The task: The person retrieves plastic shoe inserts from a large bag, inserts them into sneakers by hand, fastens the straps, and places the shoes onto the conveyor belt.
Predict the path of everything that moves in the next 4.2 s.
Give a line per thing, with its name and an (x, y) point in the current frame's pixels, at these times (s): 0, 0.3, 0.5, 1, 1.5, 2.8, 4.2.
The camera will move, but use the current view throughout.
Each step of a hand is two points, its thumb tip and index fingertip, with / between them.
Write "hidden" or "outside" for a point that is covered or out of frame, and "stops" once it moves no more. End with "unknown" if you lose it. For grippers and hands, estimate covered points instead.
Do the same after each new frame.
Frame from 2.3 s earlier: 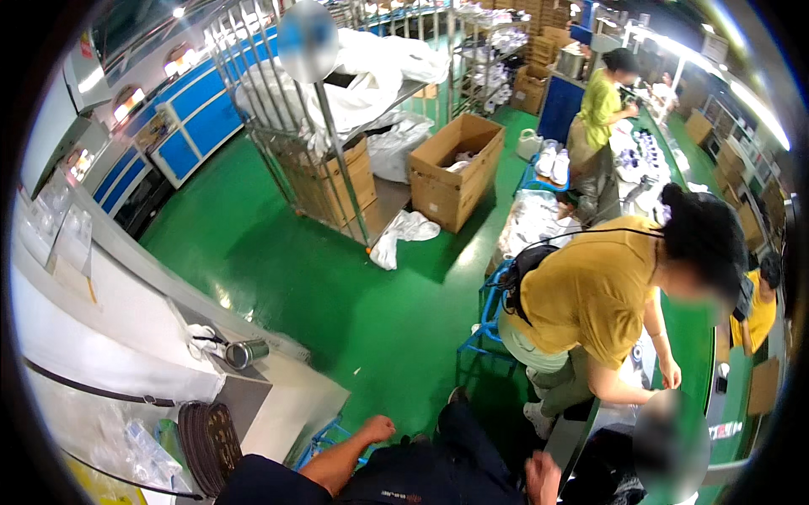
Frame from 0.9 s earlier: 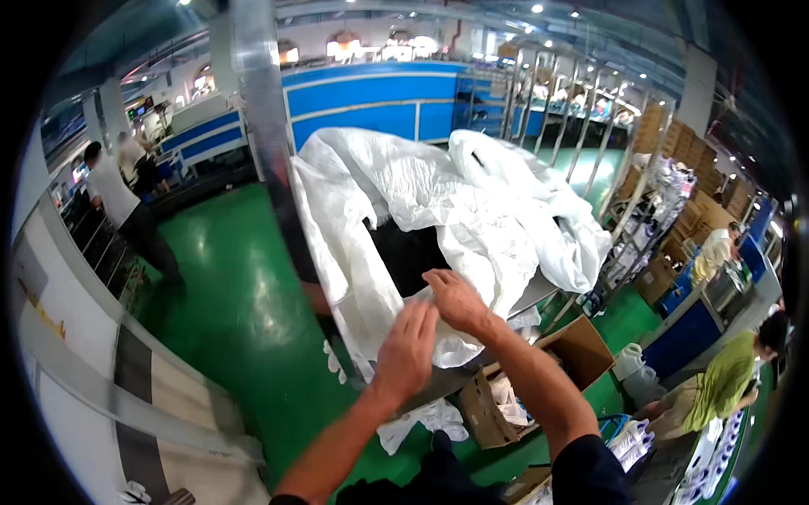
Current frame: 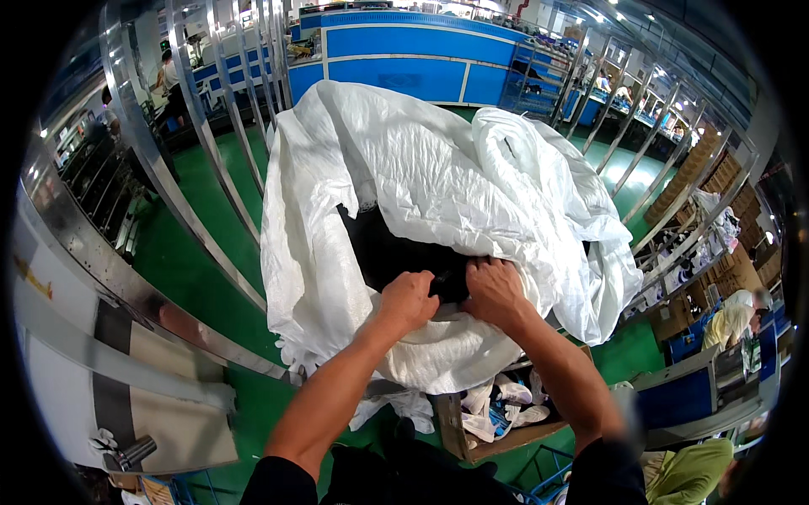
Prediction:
large white woven bag: (404, 240) (400, 236) (404, 231) (398, 226) (393, 220) (393, 226) (379, 250)
stack of black perforated shoe inserts: hidden hidden hidden hidden hidden (323, 281) (348, 463)
left hand: (428, 297)/(421, 283) (412, 294)/(406, 281) (373, 286)/(371, 280) (375, 282)/(370, 275) (381, 278)/(379, 265) (323, 305)/(309, 291) (327, 456)/(325, 450)
right hand: (463, 310)/(475, 271) (466, 291)/(478, 270) (480, 280)/(484, 266) (457, 232)/(463, 216) (457, 222)/(470, 202) (448, 225)/(463, 200) (455, 309)/(435, 260)

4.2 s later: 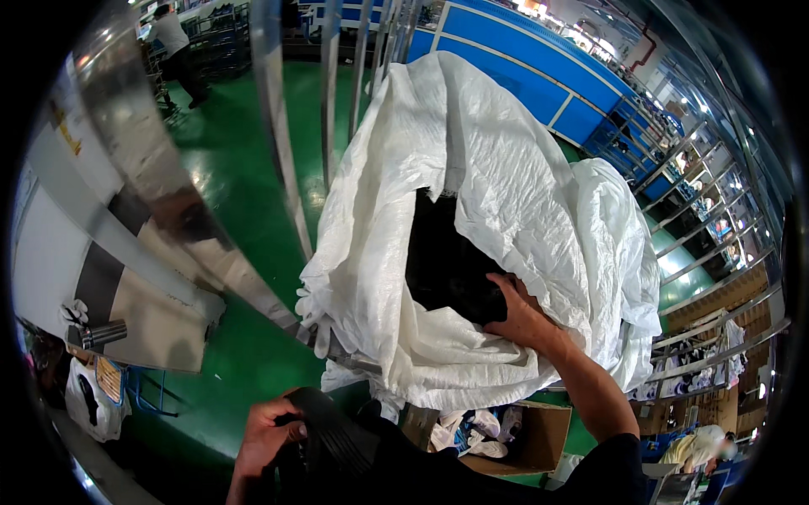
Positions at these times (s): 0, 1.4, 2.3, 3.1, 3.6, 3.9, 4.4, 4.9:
stack of black perforated shoe inserts: (326, 439) (119, 468) outside hidden hidden hidden hidden hidden
stack of black perforated shoe inserts: (487, 300) (96, 417) hidden hidden hidden hidden hidden hidden
left hand: (309, 426)/(308, 417) (115, 458)/(118, 455) outside unknown
right hand: (489, 330)/(491, 274) (108, 431)/(83, 396) unknown

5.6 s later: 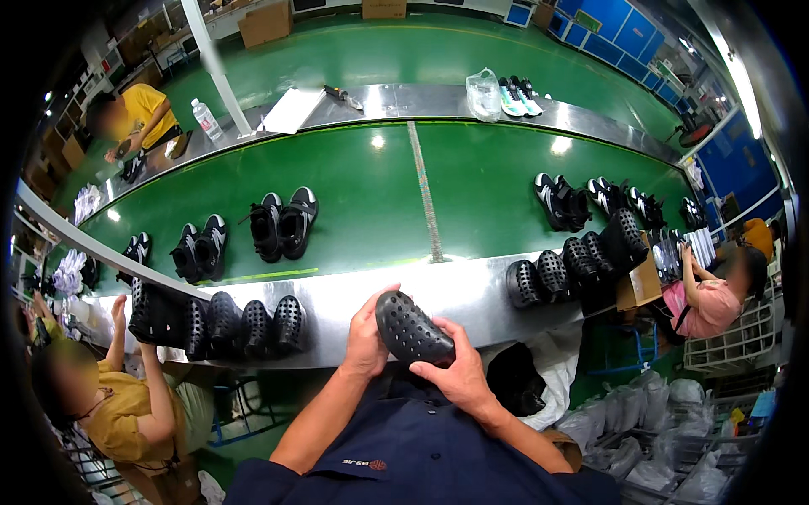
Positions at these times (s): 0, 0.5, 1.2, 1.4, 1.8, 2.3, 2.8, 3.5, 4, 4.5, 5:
stack of black perforated shoe inserts: (412, 330) (425, 320) (274, 332) (257, 329) stops
black perforated shoe insert: hidden hidden hidden hidden hidden (522, 277) (522, 277) (522, 277) (522, 277) (523, 273) (460, 293)
black and white strap sneaker: hidden hidden hidden hidden (545, 195) (545, 195) (536, 201) (419, 253) (394, 290) stops
black and white strap sneaker: hidden hidden hidden hidden (567, 197) (567, 197) (556, 195) (447, 246) (423, 283) (422, 290) (441, 297)
left hand: (379, 300)/(396, 290) (412, 333)/(398, 317) (292, 358)/(259, 333) (273, 349)/(248, 335) (265, 338)/(250, 330) (414, 324)/(412, 304) (411, 329)/(409, 308) (404, 326)/(400, 304) (393, 304)/(384, 267) (426, 281)/(421, 273) (433, 279)/(428, 277)
right hand: (418, 365)/(429, 326) (423, 355)/(447, 317) (394, 369)/(391, 344) (401, 368)/(400, 353) (409, 366)/(409, 354) (476, 270)/(486, 262) (559, 217)/(564, 219) (447, 272)/(453, 269) (526, 299)/(557, 283) (528, 302)/(542, 294) (466, 319)/(476, 327)

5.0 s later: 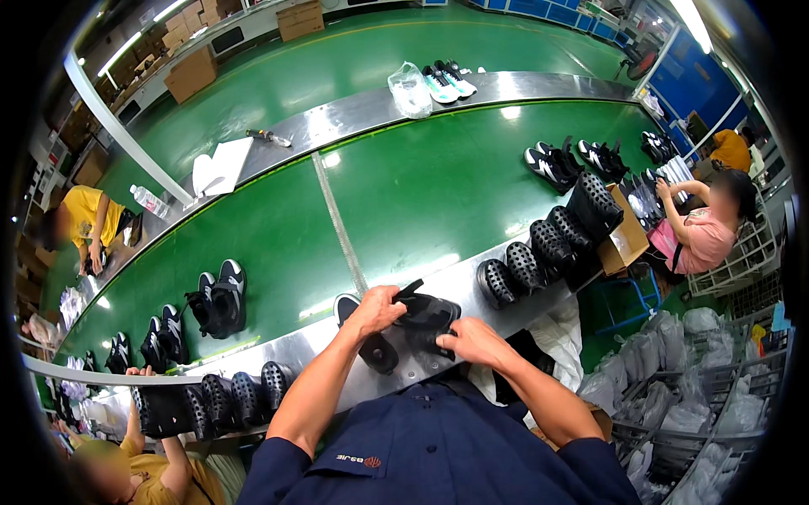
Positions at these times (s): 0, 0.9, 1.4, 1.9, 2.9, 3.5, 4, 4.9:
black perforated shoe insert: (430, 316) (438, 331) hidden hidden hidden hidden hidden hidden
black perforated shoe insert: hidden hidden hidden hidden (262, 427) (330, 469) (330, 469) (344, 464)
black and white strap sneaker: (415, 321) (430, 330) (430, 321) (420, 317) stops
left hand: (401, 306)/(397, 303) (434, 327)/(438, 318) (423, 335)/(406, 306) (404, 372)/(382, 357) (307, 402)/(300, 399) (418, 484)/(415, 483) (459, 501)/(462, 503) (383, 470)/(379, 467)
right hand: (441, 342)/(456, 345) (438, 343)/(452, 338) (442, 335)/(448, 324) (439, 331)/(442, 324) (359, 379)/(363, 347) (366, 410)/(346, 384) (374, 385)/(340, 379) (378, 378)/(334, 379)

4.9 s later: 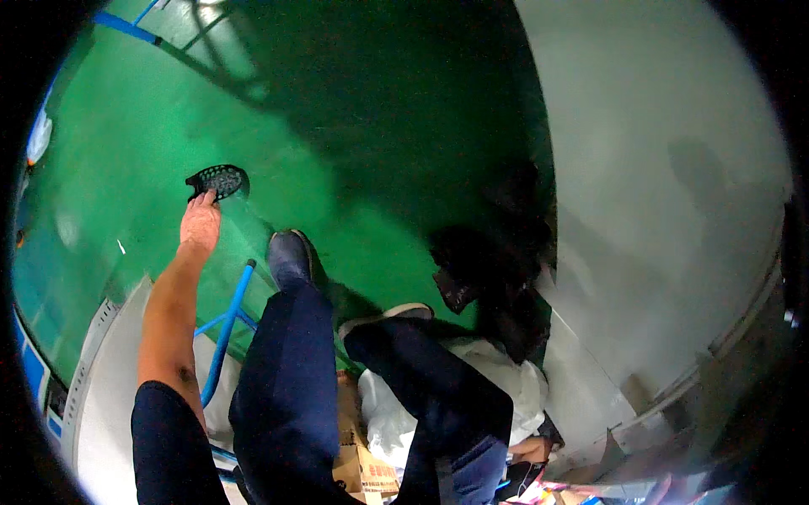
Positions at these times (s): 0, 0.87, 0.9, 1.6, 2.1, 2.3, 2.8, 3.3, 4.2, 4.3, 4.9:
black perforated shoe insert: (217, 182) hidden hidden (699, 483) hidden hidden hidden hidden hidden hidden hidden
black and white strap sneaker: (699, 437) (699, 437) (699, 437) (689, 396) (699, 410) (693, 398) (696, 397) (694, 401) (700, 428) (701, 434) (681, 452)
left hand: (214, 218)/(217, 205) outside outside (685, 415)/(686, 403) (706, 417)/(709, 399) (679, 422)/(697, 375) (688, 402)/(701, 383) (684, 411)/(703, 377) (685, 457)/(685, 445) (682, 465)/(685, 451) (695, 473)/(683, 386)
right hand: (655, 442)/(724, 426) outside outside (664, 447)/(665, 447) (678, 445)/(686, 437) (687, 433)/(684, 431) (693, 430)/(696, 417) (685, 434)/(707, 419) (692, 458)/(680, 451) (697, 462)/(683, 460) (691, 483)/(678, 483)

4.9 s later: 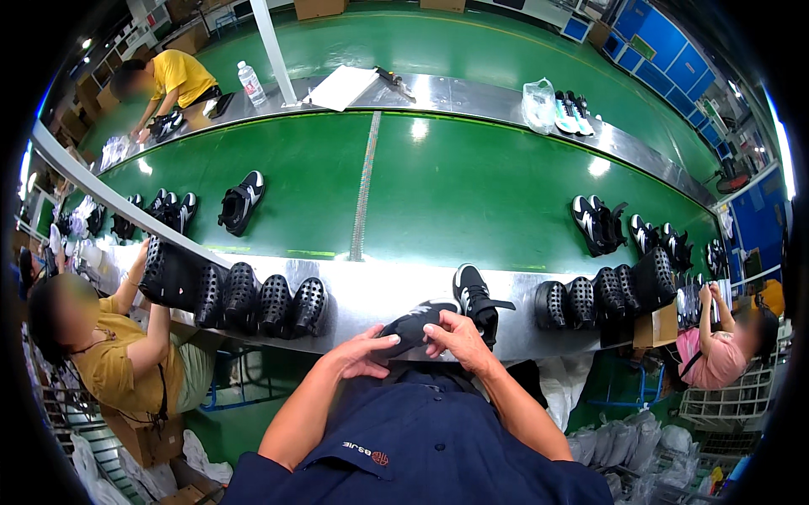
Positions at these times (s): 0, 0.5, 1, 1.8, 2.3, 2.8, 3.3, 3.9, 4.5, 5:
black and white strap sneaker: (415, 328) (415, 327) (410, 321) (411, 318) (407, 331) (397, 305) (412, 299) (404, 303) stops
black and white strap sneaker: (477, 303) (477, 303) (477, 303) (477, 303) (477, 303) (477, 303) (477, 303) (477, 303) (464, 303) (460, 303)
left hand: (395, 337)/(380, 327) (377, 332)/(390, 294) (370, 317)/(402, 280) (372, 299)/(413, 264) (370, 309)/(413, 279) (367, 318)/(364, 310) (391, 319)/(391, 310) (398, 321)/(395, 314) (458, 324)/(443, 320) (453, 319)/(442, 323)
right hand: (425, 327)/(427, 335) (423, 351)/(426, 350) (427, 336)/(435, 343) (428, 322)/(431, 323) (419, 326)/(423, 329) (432, 309)/(438, 307) (402, 328)/(418, 329) (432, 329)/(443, 334) (446, 326)/(452, 336) (442, 328)/(444, 340)

